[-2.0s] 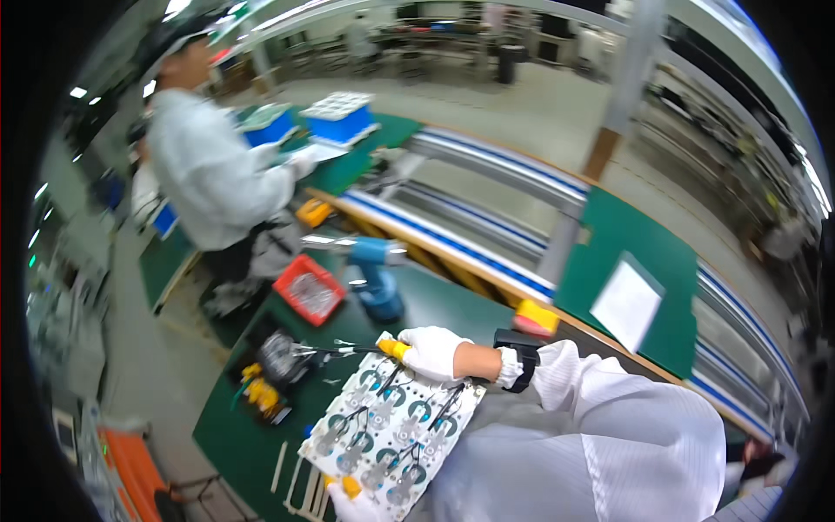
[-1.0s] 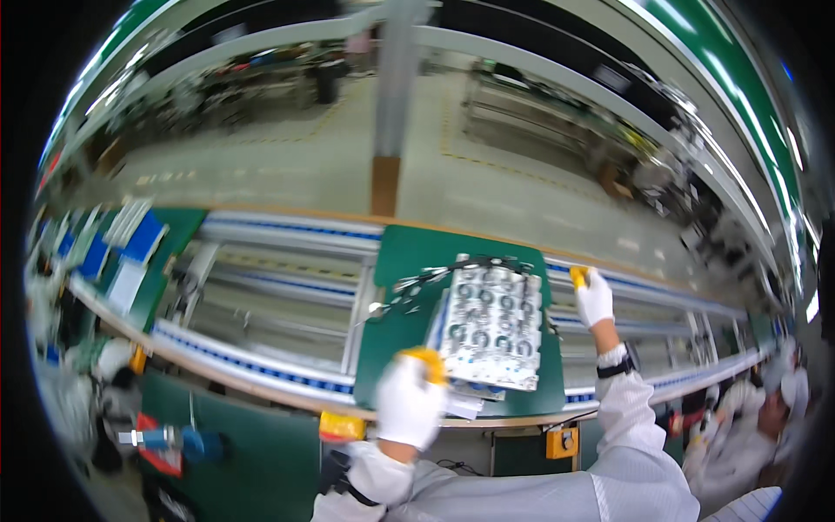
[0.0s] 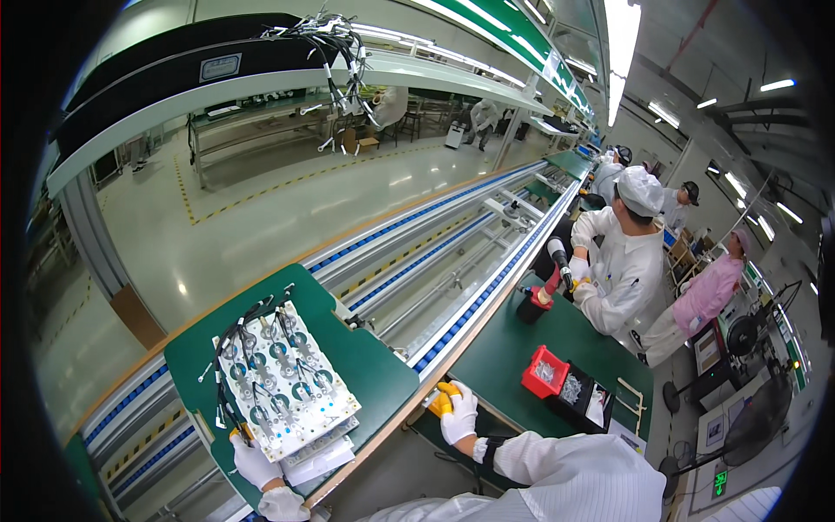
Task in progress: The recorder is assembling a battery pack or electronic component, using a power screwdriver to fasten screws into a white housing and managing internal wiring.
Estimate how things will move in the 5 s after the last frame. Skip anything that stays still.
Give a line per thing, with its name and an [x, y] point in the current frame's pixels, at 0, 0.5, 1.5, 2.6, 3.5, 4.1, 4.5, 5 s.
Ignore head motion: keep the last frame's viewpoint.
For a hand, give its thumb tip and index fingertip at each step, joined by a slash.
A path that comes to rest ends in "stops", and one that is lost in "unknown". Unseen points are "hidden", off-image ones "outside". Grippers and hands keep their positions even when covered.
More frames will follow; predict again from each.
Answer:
green conveyor pallet: [295, 381] [294, 384] [292, 384] [283, 388] [283, 385] [282, 388] [280, 388] [277, 393]
left hand: [251, 441]/[242, 436] [247, 441]/[240, 438] [249, 440]/[242, 439] [266, 438]/[257, 437] [265, 441]/[258, 443] stops
right hand: [447, 401]/[450, 387] [454, 403]/[447, 389] [457, 398]/[452, 386] [402, 375]/[411, 357] [424, 394]/[406, 367] stops

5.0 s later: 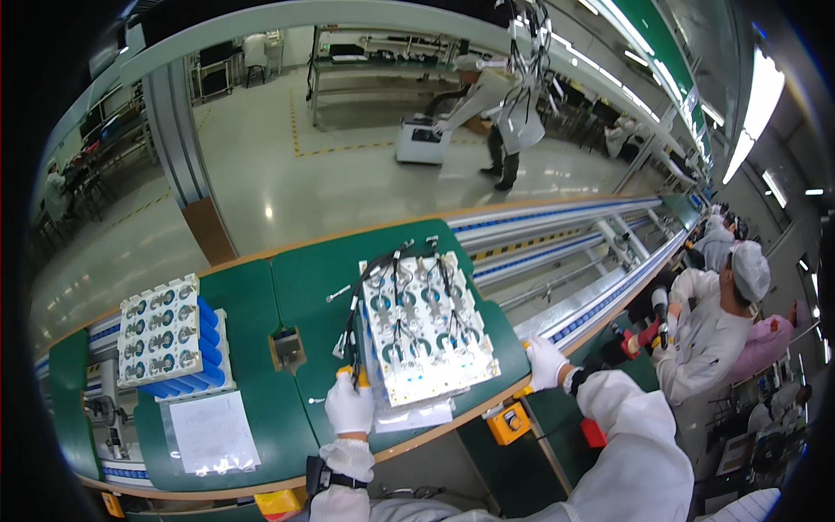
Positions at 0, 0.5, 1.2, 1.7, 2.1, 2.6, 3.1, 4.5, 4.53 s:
green conveyor pallet: [398, 333] [390, 329] [362, 345] [468, 353] stops
left hand: [363, 377]/[354, 378] [370, 370]/[361, 369] [384, 390]/[371, 377] [360, 515]/[362, 508] outside/[311, 516] [302, 515]/[300, 504] [298, 513]/[296, 503] outside outside/[303, 521]
right hand: [521, 385]/[520, 354] [524, 381]/[524, 345] [508, 384]/[522, 347] [375, 462]/[384, 439] [282, 464]/[289, 448] outside outside outside outside

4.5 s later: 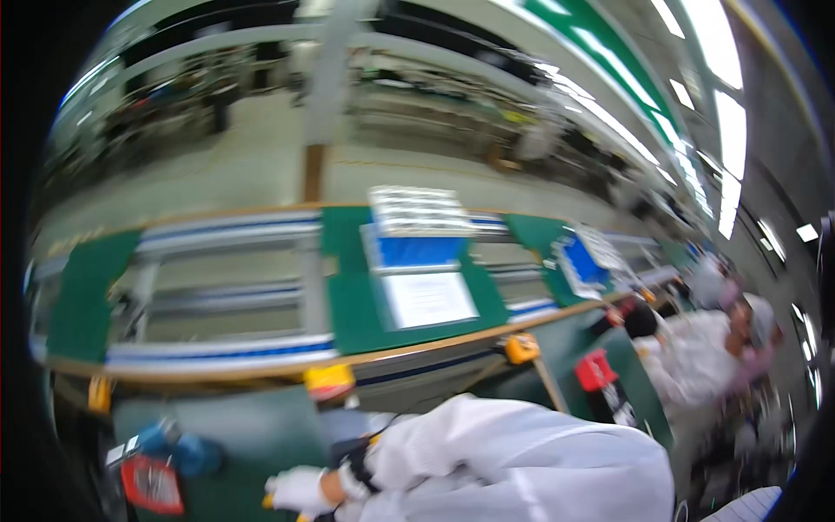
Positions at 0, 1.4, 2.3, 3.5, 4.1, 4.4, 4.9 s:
small blue stamp: [312, 513] [433, 311] [449, 286] [427, 290] [423, 291] [408, 326] hidden
left hand: [385, 458]/[380, 451] [365, 435]/[358, 441] [342, 428]/[350, 437] [330, 428]/[344, 437] [332, 428]/[342, 434] [358, 397]/[366, 394] [226, 487]/[221, 491]
right hand: outside/[275, 504] [422, 320]/[422, 302] [434, 286]/[439, 284] [424, 292]/[423, 289] [416, 299]/[417, 294] [408, 330]/[401, 324] [429, 251]/[424, 244]

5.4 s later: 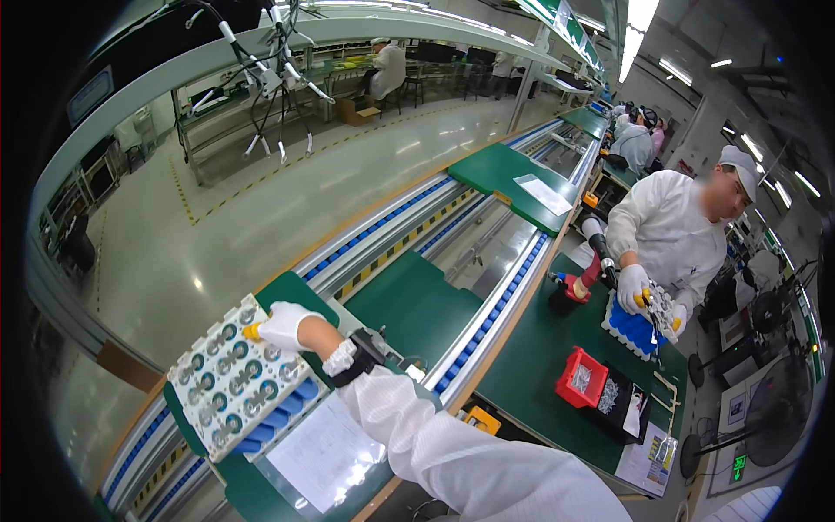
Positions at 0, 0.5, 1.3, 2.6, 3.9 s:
battery pack with blue cells and white housing: [241, 381] [237, 380] outside outside outside
left hand: outside [184, 405]/[191, 403] outside unknown
right hand: [258, 332]/[273, 325] [258, 328]/[265, 334] outside outside outside

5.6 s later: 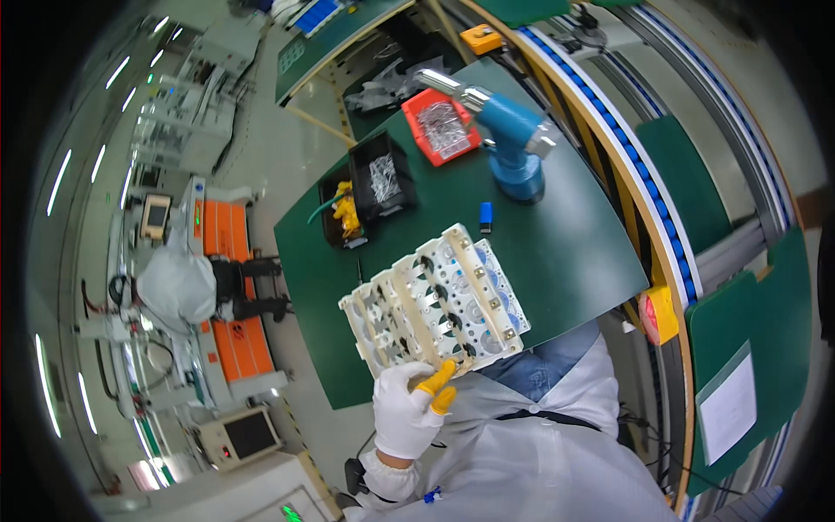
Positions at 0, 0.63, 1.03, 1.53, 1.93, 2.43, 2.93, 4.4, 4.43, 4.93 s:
black wire harness with white connectors: hidden hidden hidden hidden [241, 413] [262, 277] [337, 209] [419, 290] [423, 288] [433, 256]
left hand: [453, 393]/[436, 384] [606, 480]/[631, 461] [592, 445]/[604, 437] [563, 436]/[572, 423] [220, 345]/[221, 308] [266, 271]/[305, 248] [332, 235]/[345, 202] [385, 318]/[362, 301] [389, 317]/[368, 299] [380, 302]/[402, 311]

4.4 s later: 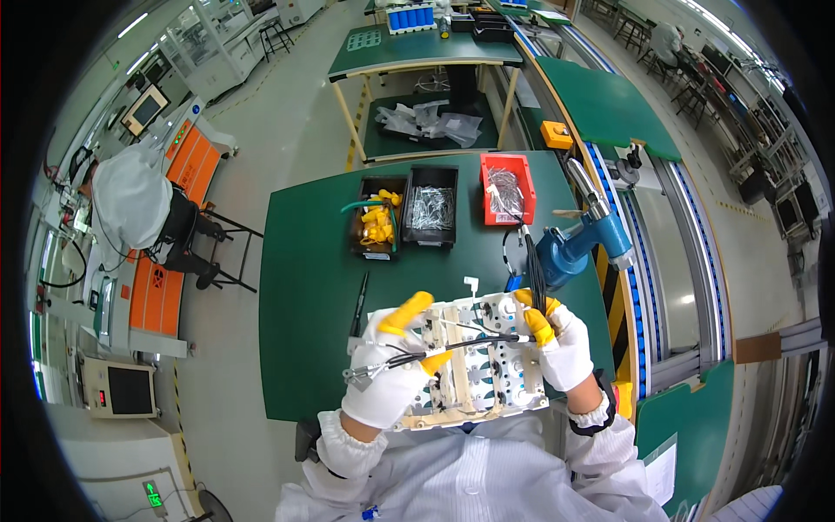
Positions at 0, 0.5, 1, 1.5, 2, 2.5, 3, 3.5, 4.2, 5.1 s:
black wire harness with white connectors: [502, 338] [520, 314] [528, 355] [507, 372] [503, 365] [499, 362] [491, 361] stops
left hand: [441, 353]/[427, 329] [439, 336]/[454, 351] [472, 397]/[461, 395] [474, 409]/[459, 401] [470, 406]/[453, 347] [476, 393]/[462, 346] [476, 398]/[462, 339] [473, 396]/[457, 340] [472, 389]/[456, 330] [477, 393]/[465, 333]
right hand: [526, 313]/[519, 296] [540, 313]/[530, 304] [550, 355]/[547, 340] [513, 408]/[509, 387] [514, 406]/[519, 391] [512, 409]/[516, 390] [424, 197]/[425, 187] [428, 211]/[428, 209] [420, 205]/[421, 201] [506, 405]/[509, 389]

